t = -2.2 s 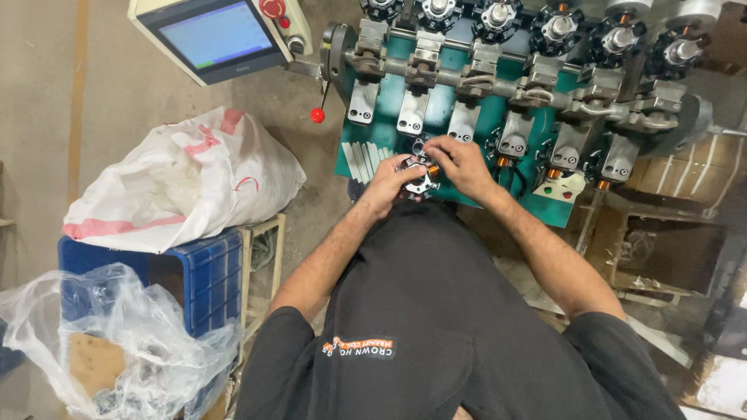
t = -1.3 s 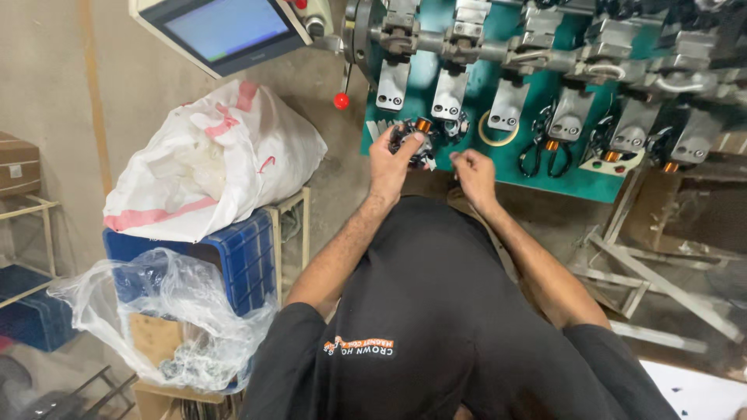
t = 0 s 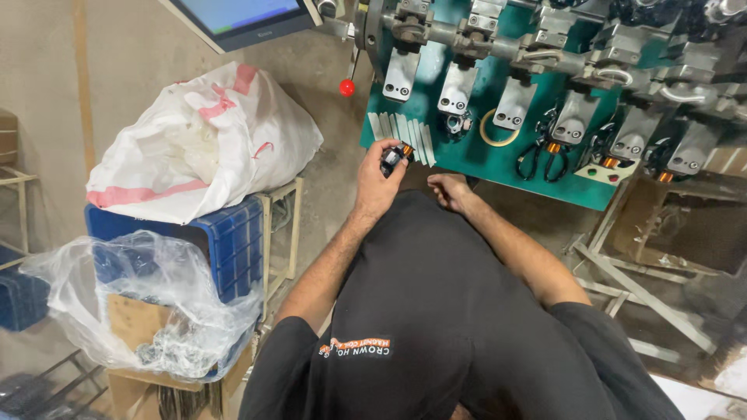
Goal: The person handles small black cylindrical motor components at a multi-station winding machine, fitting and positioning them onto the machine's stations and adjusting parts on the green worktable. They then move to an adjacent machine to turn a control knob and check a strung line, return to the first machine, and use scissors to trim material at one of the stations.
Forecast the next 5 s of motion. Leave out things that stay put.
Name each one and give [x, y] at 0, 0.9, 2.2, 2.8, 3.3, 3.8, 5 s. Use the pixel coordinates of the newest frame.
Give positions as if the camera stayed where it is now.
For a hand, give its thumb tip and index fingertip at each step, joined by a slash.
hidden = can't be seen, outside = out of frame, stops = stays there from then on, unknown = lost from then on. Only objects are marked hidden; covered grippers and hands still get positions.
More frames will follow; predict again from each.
black stator with copper coil: [394, 159] [404, 148] [461, 127] [460, 116] stops
left hand: [403, 161]/[395, 143] [417, 153]/[412, 132] [469, 115]/[456, 105] [470, 105]/[459, 75] [473, 105]/[467, 87] [475, 105]/[465, 81] [473, 105]/[459, 85]
right hand: [425, 173]/[426, 178] [449, 162]/[453, 169] [469, 123]/[478, 116] [453, 132]/[452, 150] outside outside [524, 182]/[514, 178]

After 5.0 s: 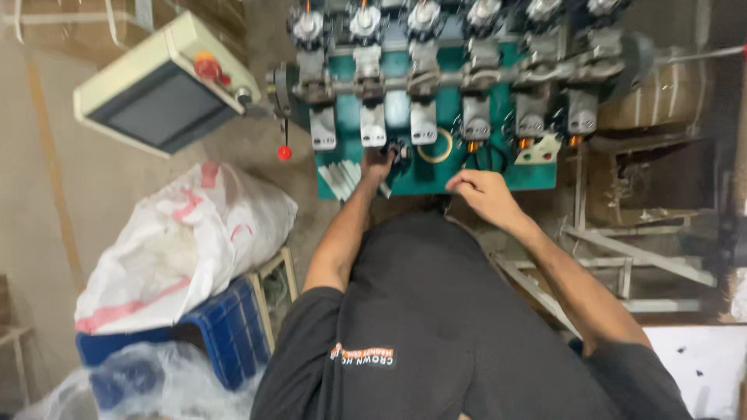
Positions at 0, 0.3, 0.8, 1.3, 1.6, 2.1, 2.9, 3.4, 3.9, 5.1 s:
black stator with copper coil: [472, 134] [472, 134] [468, 146] [469, 146] [450, 173] [431, 181] [397, 169] [395, 166] [333, 201] [385, 173]
left hand: [402, 140]/[386, 128] [397, 146]/[378, 136] [439, 144]/[444, 131] [452, 123]/[462, 117] [452, 161]/[444, 146] [427, 190]/[435, 160] [402, 162]/[392, 149] [400, 159]/[397, 151] [338, 193]/[339, 191] [391, 182]/[390, 159]
right hand: [461, 188]/[453, 188] [437, 186]/[431, 188] [498, 135]/[470, 143] [494, 129]/[465, 142] [466, 147]/[446, 162] [443, 172]/[436, 182] [428, 165]/[422, 157] [406, 184]/[407, 181] [373, 199]/[374, 203] [408, 173]/[406, 160]

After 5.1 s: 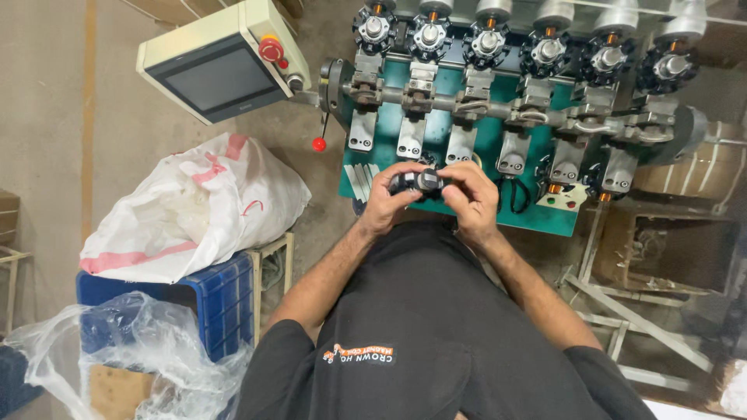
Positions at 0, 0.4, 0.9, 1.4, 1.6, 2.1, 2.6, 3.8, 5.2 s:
black stator with copper coil: [417, 183] [415, 224] [459, 190] [455, 183] stops
black stator with copper coil: [553, 176] [553, 176] [553, 176] [554, 182] [520, 196] [469, 190] [437, 183] [365, 202] hidden
left hand: [420, 193]/[424, 171] [421, 217]/[425, 210] [490, 192]/[477, 182] [547, 145]/[548, 148] [526, 191]/[518, 179] [475, 183]/[472, 179] [420, 159]/[437, 163] [375, 198]/[373, 197] [391, 213]/[397, 183]
right hand: [440, 188]/[441, 175] [427, 218]/[430, 216] [512, 190]/[497, 193] [572, 157]/[542, 170] [532, 170]/[513, 185] [491, 201]/[488, 198] [456, 172]/[455, 166] [403, 192]/[405, 195] [403, 204]/[404, 214]

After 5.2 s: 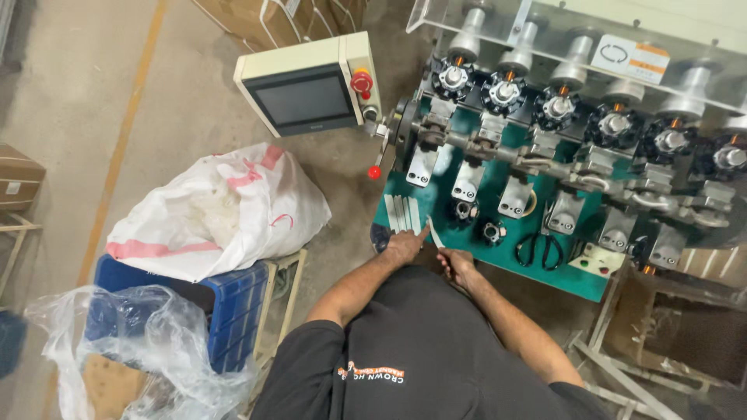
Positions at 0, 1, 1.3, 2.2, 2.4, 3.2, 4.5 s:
black stator with copper coil: hidden [434, 242] [456, 240] [468, 215] [476, 222] [489, 277] [498, 233]
white tape strip: [414, 215] [454, 229] [452, 214] [483, 203] [494, 206] hidden hidden
left hand: [420, 250]/[431, 221] [436, 249]/[437, 230] [453, 247]/[458, 225] [477, 221]/[480, 199] [485, 235]/[486, 196] [491, 276]/[496, 257] [621, 219]/[614, 221]
right hand: [436, 243]/[436, 252] [470, 234]/[467, 238] [481, 226]/[483, 234] [497, 223]/[495, 211] [497, 232]/[498, 213] [502, 290]/[505, 277] [685, 251]/[641, 246]

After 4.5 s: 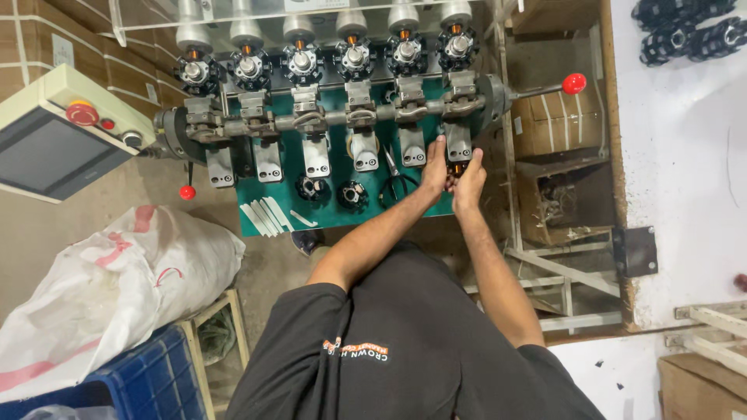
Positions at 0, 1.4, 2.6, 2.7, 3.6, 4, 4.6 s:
black stator with copper coil: [456, 163] [325, 213] [234, 194] [226, 203] [228, 239] [202, 232] [229, 219]
white tape strip: [302, 218] [302, 218] hidden hidden [289, 223] [272, 216] [284, 196]
left hand: [440, 136]/[445, 139] [349, 196]/[342, 187] [272, 173]/[268, 166] [262, 181]/[262, 176] [275, 242]/[264, 232] [267, 227]/[248, 211] [290, 218]/[272, 188]
right hand: [485, 141]/[459, 152] [366, 189]/[365, 188] [287, 201]/[283, 195] [297, 213]/[297, 209] [296, 216]/[300, 223] [293, 219]/[302, 223] [303, 212]/[293, 194]

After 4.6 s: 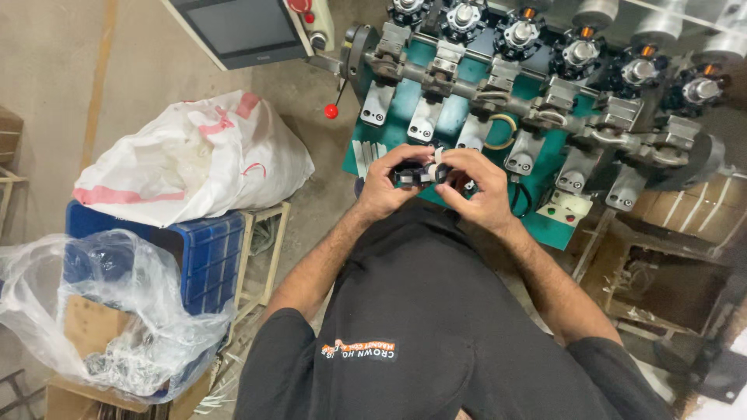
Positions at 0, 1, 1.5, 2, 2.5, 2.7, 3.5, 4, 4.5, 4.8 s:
black stator with copper coil: [427, 156] [427, 156] [427, 156] [427, 156] [435, 153] [440, 156] [545, 252] outside outside outside
black stator with copper coil: hidden hidden [466, 183] [469, 188] [473, 196] [479, 209] [586, 304] [716, 348] outside outside
black stator with copper coil: hidden hidden [466, 180] [469, 183] [479, 199] [483, 215] [586, 313] [716, 357] outside outside
black stator with copper coil: [418, 175] [460, 182] [466, 175] [471, 178] [486, 201] [486, 221] [586, 322] [713, 366] outside outside
left hand: [426, 185]/[427, 149] [463, 185]/[459, 175] [466, 178]/[463, 161] [456, 182]/[458, 167] [435, 174]/[443, 137] [443, 176]/[459, 134] [518, 257]/[550, 228] [713, 310]/outside outside outside
right hand: [445, 186]/[447, 166] [467, 170]/[474, 166] [446, 182]/[450, 175] [458, 181]/[459, 172] [473, 200]/[473, 195] [479, 223]/[483, 205] [585, 321]/[588, 302] [711, 369]/[719, 348] outside outside

